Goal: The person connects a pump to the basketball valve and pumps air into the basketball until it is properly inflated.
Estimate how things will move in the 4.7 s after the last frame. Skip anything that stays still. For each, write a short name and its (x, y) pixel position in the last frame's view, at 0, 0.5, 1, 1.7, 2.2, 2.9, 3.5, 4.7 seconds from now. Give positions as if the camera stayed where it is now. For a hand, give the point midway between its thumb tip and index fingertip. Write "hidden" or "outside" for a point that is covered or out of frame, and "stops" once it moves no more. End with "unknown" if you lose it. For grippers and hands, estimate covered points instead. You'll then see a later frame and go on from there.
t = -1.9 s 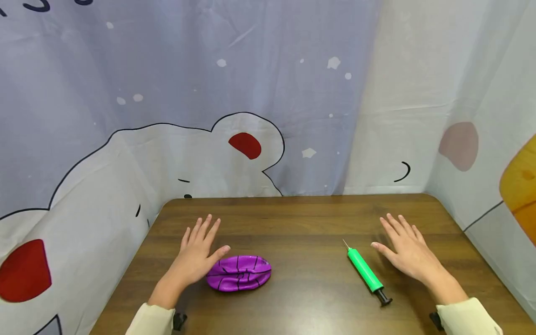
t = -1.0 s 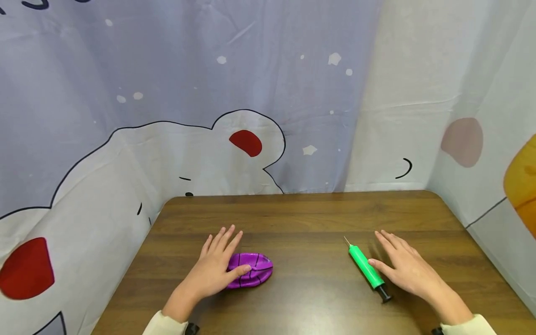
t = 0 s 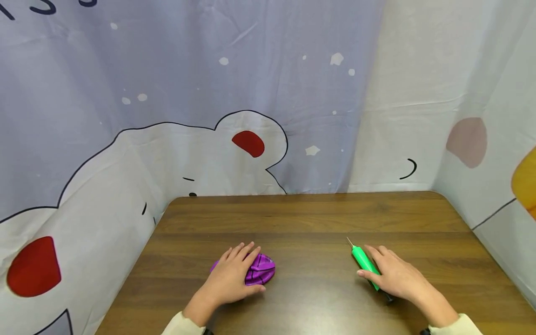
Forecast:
small purple basketball: (251, 269) (249, 269) (249, 269) (255, 262) (259, 261) (261, 260) (266, 260) (265, 260)
green hand pump with black plunger: (369, 268) (367, 267) (366, 266) (356, 263) (358, 257) (351, 257) (344, 255) (346, 262)
left hand: (260, 266) (260, 267) (258, 266) (263, 258) (264, 257) (266, 258) (270, 258) (272, 260)
right hand: (355, 257) (353, 263) (356, 262) (347, 260) (346, 248) (338, 251) (329, 248) (329, 258)

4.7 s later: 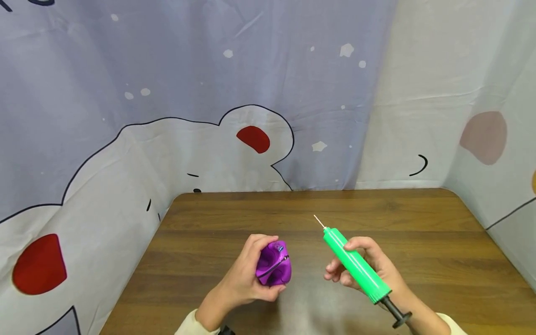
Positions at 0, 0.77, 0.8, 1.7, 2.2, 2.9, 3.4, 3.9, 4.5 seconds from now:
small purple basketball: (273, 263) (274, 263) (274, 263) (277, 263) (278, 263) (280, 262) (277, 266) (280, 267) (287, 267)
green hand pump with black plunger: (358, 266) (364, 246) (364, 247) (357, 250) (353, 253) (350, 260) (346, 262) (340, 262) (333, 259)
left hand: (278, 260) (279, 260) (279, 260) (282, 260) (283, 259) (284, 254) (278, 254) (282, 255) (288, 254)
right hand: (339, 261) (347, 242) (347, 243) (342, 246) (337, 250) (330, 258) (326, 260) (321, 259) (316, 258)

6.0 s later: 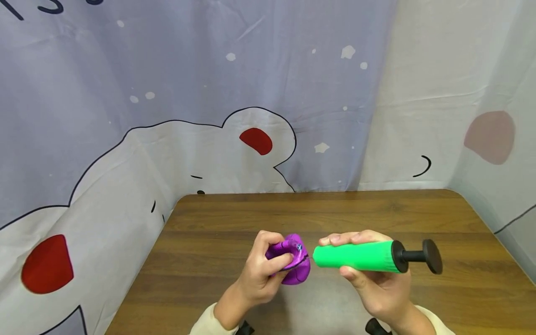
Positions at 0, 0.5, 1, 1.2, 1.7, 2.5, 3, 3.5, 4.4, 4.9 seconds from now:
small purple basketball: (290, 259) (290, 261) (294, 262) (295, 263) (299, 263) (294, 256) (290, 253) (278, 246) (268, 248) (273, 254)
green hand pump with black plunger: (358, 256) (358, 266) (356, 269) (354, 268) (351, 267) (365, 246) (358, 238) (339, 233) (326, 241) (325, 248)
left hand: (290, 261) (289, 264) (291, 265) (291, 267) (296, 267) (296, 255) (292, 252) (279, 244) (275, 241) (279, 248)
right hand: (340, 253) (341, 262) (339, 264) (338, 265) (334, 265) (351, 240) (347, 232) (342, 225) (353, 233) (351, 240)

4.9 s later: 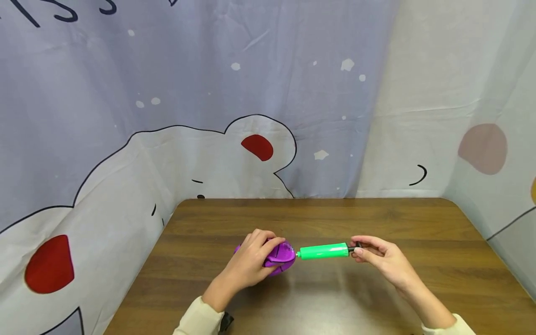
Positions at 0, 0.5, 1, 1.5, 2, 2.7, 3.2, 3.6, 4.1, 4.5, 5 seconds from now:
small purple basketball: (273, 256) (274, 261) (273, 263) (260, 265) stops
green hand pump with black plunger: (324, 251) (323, 258) (322, 260) (321, 262) (321, 263) (317, 264) (310, 259) (309, 257) (310, 259) (309, 257) (303, 254)
left hand: (279, 251) (280, 257) (281, 258) (304, 262) (326, 260) (323, 260) (310, 257) (310, 255) (315, 255) (313, 252) (310, 249)
right hand: (349, 244) (346, 251) (346, 253) (344, 254) (342, 253) (341, 256) (355, 251) (366, 243) (340, 255) (343, 249) (367, 238)

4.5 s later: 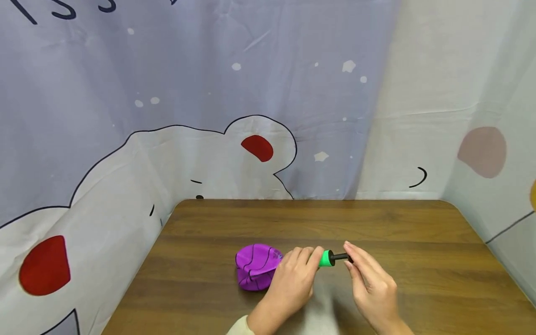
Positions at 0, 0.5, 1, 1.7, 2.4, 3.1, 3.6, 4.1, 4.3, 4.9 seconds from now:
right hand: (343, 252) (368, 241) (334, 256) (369, 241) (340, 252) (370, 242) (338, 255) (345, 250) (359, 244) (368, 244)

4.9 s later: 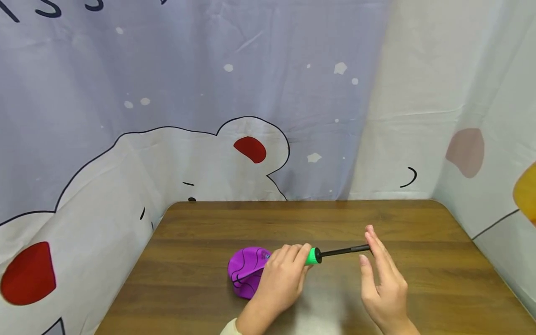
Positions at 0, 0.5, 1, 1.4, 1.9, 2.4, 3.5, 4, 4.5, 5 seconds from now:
right hand: (361, 244) (330, 254) (337, 252) (363, 239) (345, 245) (324, 255) (354, 243) (324, 252) (334, 250) (366, 238)

